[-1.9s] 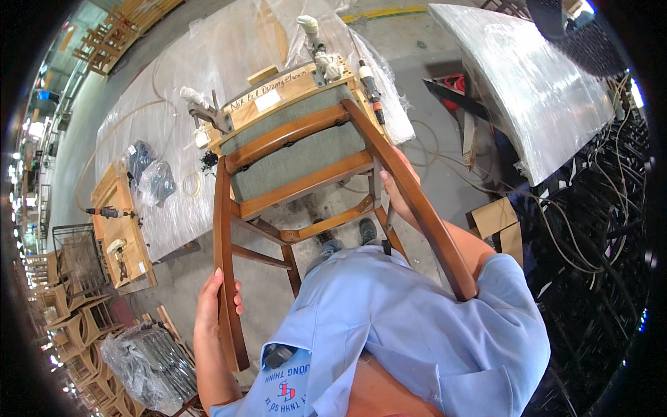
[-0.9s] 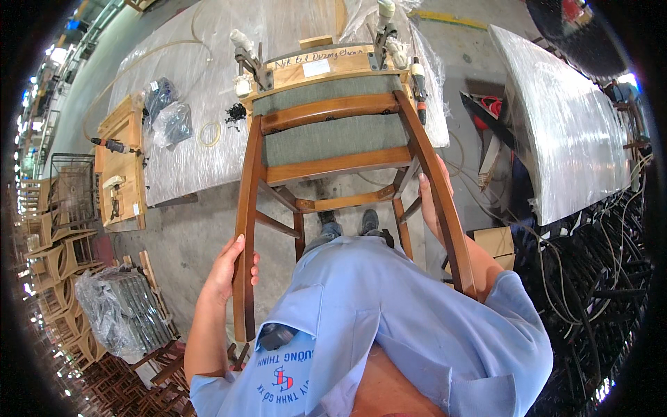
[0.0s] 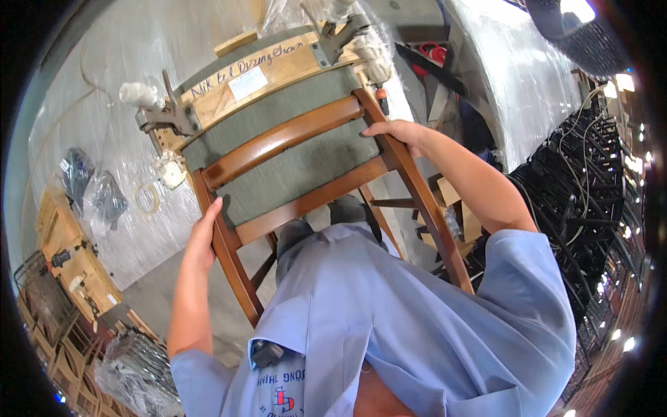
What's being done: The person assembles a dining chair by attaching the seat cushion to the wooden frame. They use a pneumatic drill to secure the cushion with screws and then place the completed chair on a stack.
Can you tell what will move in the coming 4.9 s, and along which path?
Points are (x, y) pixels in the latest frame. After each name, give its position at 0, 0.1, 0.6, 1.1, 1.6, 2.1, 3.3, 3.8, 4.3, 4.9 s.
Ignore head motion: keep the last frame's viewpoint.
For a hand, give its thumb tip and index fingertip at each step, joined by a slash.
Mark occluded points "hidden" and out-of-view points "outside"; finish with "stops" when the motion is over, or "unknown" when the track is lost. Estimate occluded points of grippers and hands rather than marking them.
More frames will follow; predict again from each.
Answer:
metal toggle clamp with white wrapped handle: (162, 118) (162, 118) (162, 118) (162, 118) (162, 118) (162, 118) (176, 111) (193, 117) (177, 131) (177, 131)
metal toggle clamp with white wrapped handle: (346, 31) (346, 31) (346, 31) (346, 31) (346, 31) (346, 31) (346, 31) (346, 31) (346, 31) (328, 42)
left hand: (219, 199)/(222, 208) (217, 197)/(220, 207) (218, 202)/(219, 207) (220, 195)/(224, 207) (224, 204)/(221, 213) (227, 190)/(229, 201) (232, 187)/(235, 198) (231, 191)/(235, 202) (228, 188)/(231, 198) (216, 197)/(214, 202)
right hand: (363, 131)/(368, 136) (366, 132)/(372, 138) (372, 136)/(380, 144) (365, 130)/(376, 142) (373, 138)/(384, 145) (285, 196)/(266, 184) (143, 70)/(154, 59) (152, 70)/(169, 66) (164, 60)/(181, 24) outside

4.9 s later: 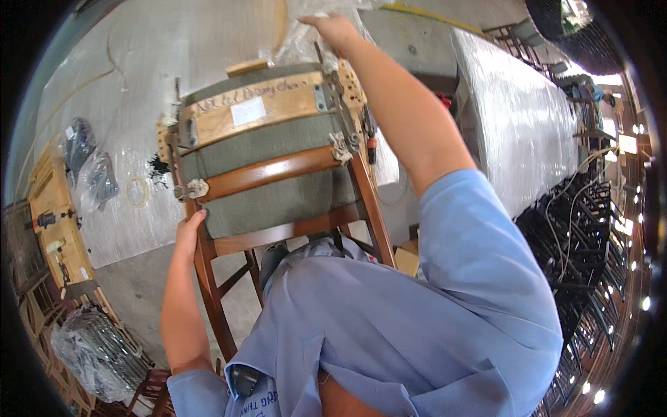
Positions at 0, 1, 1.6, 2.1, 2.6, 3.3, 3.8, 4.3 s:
metal toggle clamp with white wrapped handle: (335, 89) (343, 86) (336, 79) (333, 79) (330, 91) (338, 102) stops
handful of small black screws: hidden hidden hidden (151, 193) (151, 192) (152, 190) (162, 206) hidden
left hand: (202, 210)/(200, 213) (161, 196)/(168, 207) (172, 186)/(171, 191) (145, 197)/(147, 194) (162, 186)/(159, 189) (144, 185)/(144, 183) (156, 195)/(157, 196) (177, 194)/(180, 190)
right hand: (301, 18)/(323, 20) (323, 34)/(329, 44) (319, 33)/(324, 48) (317, 33)/(324, 47) (307, 43)/(318, 52) (349, 165)/(353, 154) (341, 167)/(343, 165) (351, 174)/(353, 174)

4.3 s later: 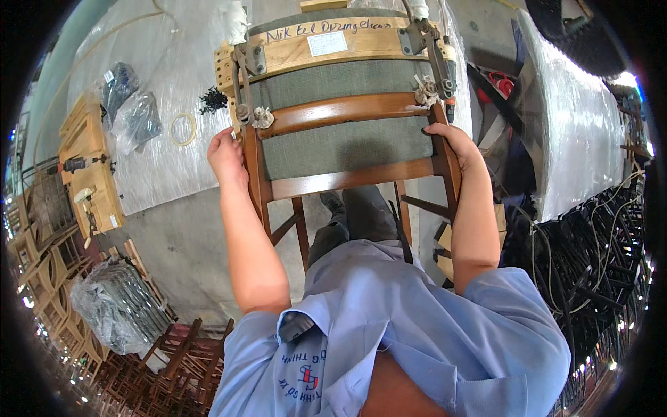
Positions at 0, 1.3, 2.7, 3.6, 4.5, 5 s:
pneumatic driver with long bit and white taped body: (450, 68) (450, 68) (456, 64) (554, 250) (415, 282) (402, 251)
left hand: (228, 133)/(232, 128) (225, 129)/(228, 123) (223, 132)/(224, 133) (329, 140)/(330, 138) (327, 143)/(330, 142) (317, 149)/(325, 157)
right hand: (428, 128)/(426, 130) (422, 125)/(425, 128) (446, 95)/(451, 104) (529, 231)/(509, 195) (402, 290)/(397, 280) (392, 268)/(383, 260)

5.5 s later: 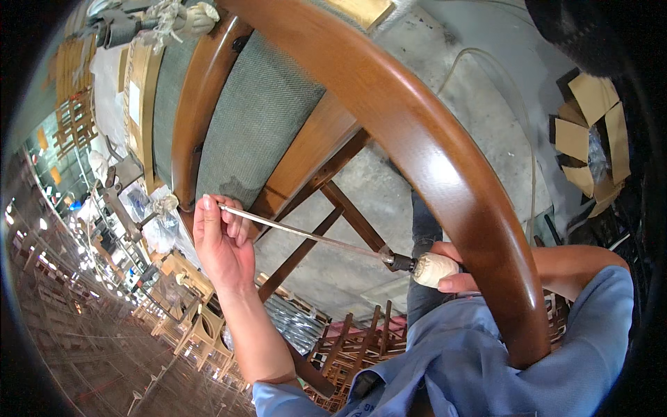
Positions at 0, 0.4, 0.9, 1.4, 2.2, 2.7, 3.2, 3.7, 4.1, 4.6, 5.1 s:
pneumatic driver with long bit and white taped body: (436, 271) (450, 267) (309, 92) (295, 83) (244, 52) (254, 55) (296, 79) (428, 298) (404, 293) (413, 277) (419, 279)
handful of small black screws: (220, 206) hidden hidden hidden hidden (247, 202) (243, 208) (226, 196) (212, 184) (224, 185) (229, 191)
left hand: (202, 201)/(217, 203) (202, 202)/(225, 201) (222, 199)/(233, 187) (228, 197)/(238, 187) (228, 200)/(238, 190) (238, 207)/(236, 187) (226, 200)/(231, 179) (202, 189)/(204, 165) (195, 184)/(198, 160) (209, 181)/(209, 164) (222, 184)/(212, 160)
right hand: (443, 283)/(432, 277) (465, 279)/(442, 273) (473, 264)/(440, 226) (462, 250)/(431, 222) (465, 265)/(440, 241) (462, 271)/(437, 234) (462, 261)/(432, 219) (423, 322)/(421, 297) (401, 316)/(397, 297) (414, 300)/(407, 279) (422, 301)/(407, 283)

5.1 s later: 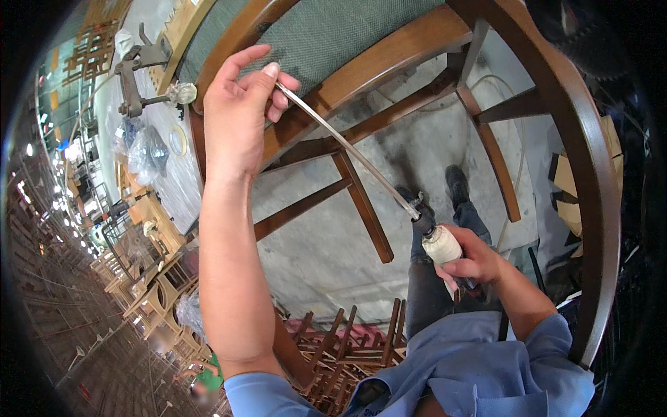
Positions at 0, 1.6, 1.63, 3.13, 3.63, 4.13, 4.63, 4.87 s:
pneumatic driver with long bit and white taped body: (442, 246) (403, 229) (403, 228) (406, 205) (416, 190) (439, 203) (444, 215) (451, 225)
left hand: (277, 66)/(268, 50) (291, 72)/(281, 62) (291, 72)/(281, 61) (285, 60)/(278, 76) (274, 53)/(279, 53) (252, 38)/(265, 49) (267, 46)/(276, 60) (281, 50)/(288, 66)
right hand: (443, 271)/(427, 251) (399, 254)/(384, 232) (398, 253)/(384, 232) (398, 231)/(387, 211) (416, 207)/(412, 199) (439, 222)/(432, 203) (448, 237)/(436, 220) (462, 246)/(441, 235)

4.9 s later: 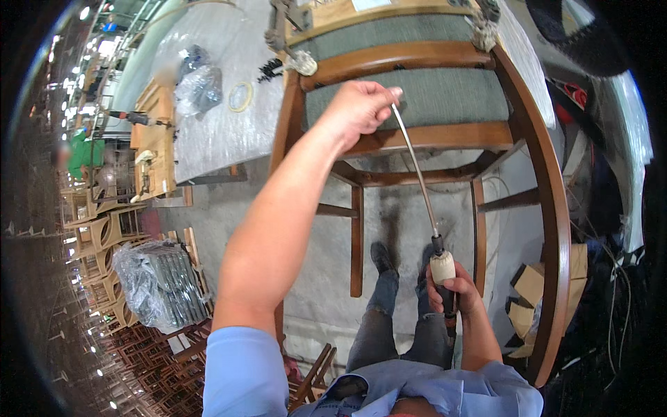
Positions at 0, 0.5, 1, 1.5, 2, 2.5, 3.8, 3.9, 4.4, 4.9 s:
pneumatic driver with long bit and white taped body: (443, 268) (431, 271) (417, 277) (426, 276) (359, 257) (360, 258) (433, 311) (461, 332) (581, 296) (529, 61)
left hand: (401, 91)/(396, 104) (404, 97)/(397, 110) (395, 91)/(396, 106) (399, 79)/(398, 94) (438, 129)/(439, 102) (443, 130)/(444, 104) (441, 143)/(430, 116) (440, 144)/(431, 118) (427, 143)/(427, 107) (441, 151)/(438, 121)
right hand: (449, 283)/(430, 275) (421, 286)/(419, 268) (422, 292)/(401, 280) (440, 290)/(413, 282) (349, 269)/(344, 251) (345, 263)/(340, 246) (430, 320)/(428, 309) (454, 337)/(456, 326) (571, 301)/(583, 288) (515, 46)/(524, 50)

